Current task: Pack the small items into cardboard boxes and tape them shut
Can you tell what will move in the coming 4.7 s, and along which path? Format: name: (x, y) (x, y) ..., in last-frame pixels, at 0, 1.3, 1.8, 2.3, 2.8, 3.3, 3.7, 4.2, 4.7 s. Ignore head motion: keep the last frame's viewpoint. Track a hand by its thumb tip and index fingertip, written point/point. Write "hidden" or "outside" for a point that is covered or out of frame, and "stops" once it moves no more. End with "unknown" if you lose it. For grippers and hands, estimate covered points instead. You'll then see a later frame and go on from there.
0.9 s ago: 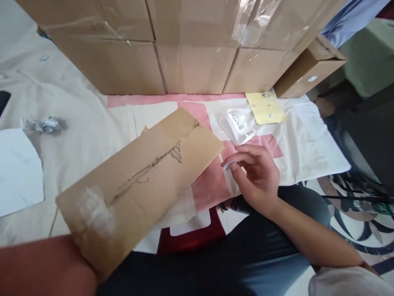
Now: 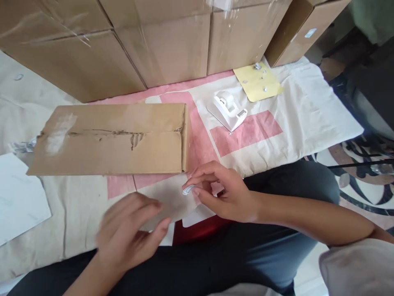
small white label sticker: (188, 190) (184, 192) (185, 192) (187, 194) (189, 180) (199, 182) (210, 175) (236, 151) (344, 105)
small white label sticker: hidden hidden hidden (186, 195) (183, 197) (182, 197) (186, 198) (209, 190) hidden
left hand: (169, 214)/(165, 209) (180, 195)/(180, 202) (181, 195)/(180, 204) (181, 195)/(180, 204) (177, 196)/(173, 206) (176, 195)/(172, 203) (179, 198)/(176, 204) (207, 189)/(201, 199) unknown
right hand: (195, 193)/(195, 180) (190, 196)/(191, 198) (192, 196)/(189, 201) (191, 195)/(194, 200) (192, 183)/(199, 184) (203, 180)/(198, 180) (205, 180)/(213, 180) (238, 158)/(236, 155) (344, 104)/(345, 106)

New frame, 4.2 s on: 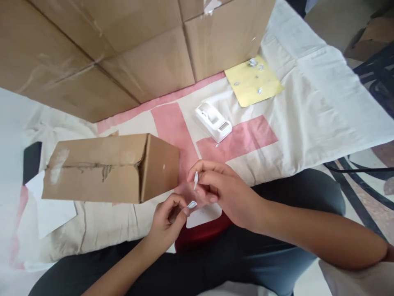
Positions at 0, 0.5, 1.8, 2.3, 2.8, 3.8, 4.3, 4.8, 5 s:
small white label sticker: (196, 179) (297, 141) (267, 147) (186, 210) (167, 202) (177, 200) (179, 199) stops
small white label sticker: (192, 204) hidden (259, 91) stops
right hand: (199, 186)/(194, 185) (299, 139)/(298, 143) (273, 145)/(272, 147) (182, 207)/(188, 214) (165, 198)/(171, 202) (177, 197)/(189, 202) (178, 198)/(192, 201) (180, 200)/(191, 202) (183, 201)/(189, 196)

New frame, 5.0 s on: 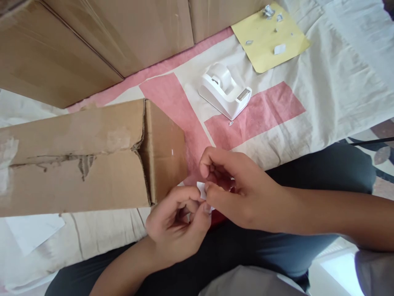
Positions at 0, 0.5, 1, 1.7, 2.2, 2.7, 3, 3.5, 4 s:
small white label sticker: (202, 190) (205, 200) (214, 219) (211, 198) (207, 199) (206, 200) (206, 200) (206, 198) (206, 194)
left hand: (206, 203)/(203, 204) (204, 204)/(203, 209) (216, 220)/(214, 220) (206, 205)/(205, 213) (199, 202)/(204, 204) (198, 204)/(204, 205) (198, 205)/(203, 207) (200, 204)/(202, 208) (200, 201)/(203, 205)
right hand: (207, 194)/(216, 187) (209, 199)/(207, 204) (220, 211)/(214, 208) (222, 200)/(219, 206) (213, 204)/(212, 209) (212, 204)/(215, 211) (211, 203)/(215, 211) (215, 202)/(218, 214) (214, 204)/(232, 214)

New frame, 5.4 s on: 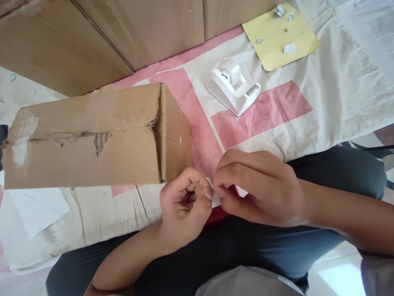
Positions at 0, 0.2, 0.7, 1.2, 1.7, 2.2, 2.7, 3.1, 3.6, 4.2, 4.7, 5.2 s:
closed brown cardboard box: (98, 136) (98, 136) (98, 136) (98, 136) (98, 136) (98, 136) (98, 136) (98, 136) (98, 136) (103, 137) (98, 137) (98, 148)
small white label sticker: (210, 183) (209, 180) (209, 181) (209, 181) (219, 192) (215, 196) (188, 193) (193, 171) (187, 135) (184, 141) (183, 141) (184, 153)
left hand: (209, 187)/(206, 197) (205, 188)/(209, 193) (205, 188)/(208, 194) (208, 188)/(208, 192) (224, 196)/(223, 202) (216, 197)/(212, 212) (184, 202)/(183, 211) (130, 204)/(133, 191) (30, 188)/(26, 183) (49, 181)/(81, 143) (47, 182)/(82, 144) unknown
right hand: (219, 184)/(219, 192) (218, 184)/(220, 191) (218, 184)/(219, 191) (220, 185)/(221, 194) (231, 187)/(224, 188) (226, 191)/(225, 190) (202, 212)/(190, 197) (202, 166)/(205, 175) (187, 135)/(194, 139) (182, 148)/(190, 143) (180, 143)/(188, 142) (186, 144)/(183, 129)

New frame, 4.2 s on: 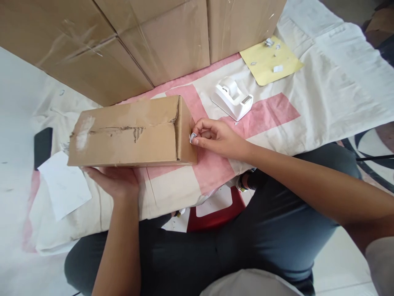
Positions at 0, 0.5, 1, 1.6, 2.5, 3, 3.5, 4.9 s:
closed brown cardboard box: (132, 133) (130, 132) (131, 139) (134, 150) (170, 152) (257, 57) outside hidden
small white label sticker: (193, 137) (192, 137) (193, 147) (192, 158) hidden hidden hidden hidden
right hand: (191, 142)/(197, 139) (189, 138)/(195, 139) (194, 140)/(192, 129) (193, 154)/(193, 140) (219, 199)/(238, 110) unknown

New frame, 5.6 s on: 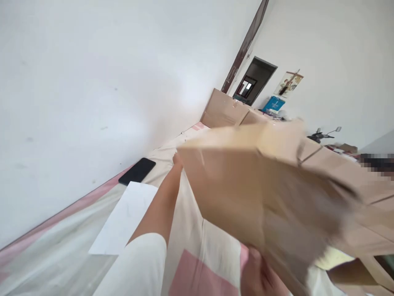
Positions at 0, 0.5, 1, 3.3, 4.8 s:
open brown cardboard box: (265, 197) outside outside outside outside
printed snack bag: (191, 165) (186, 206) (217, 287) (217, 287) outside
right hand: (240, 250)/(260, 227) outside outside outside outside

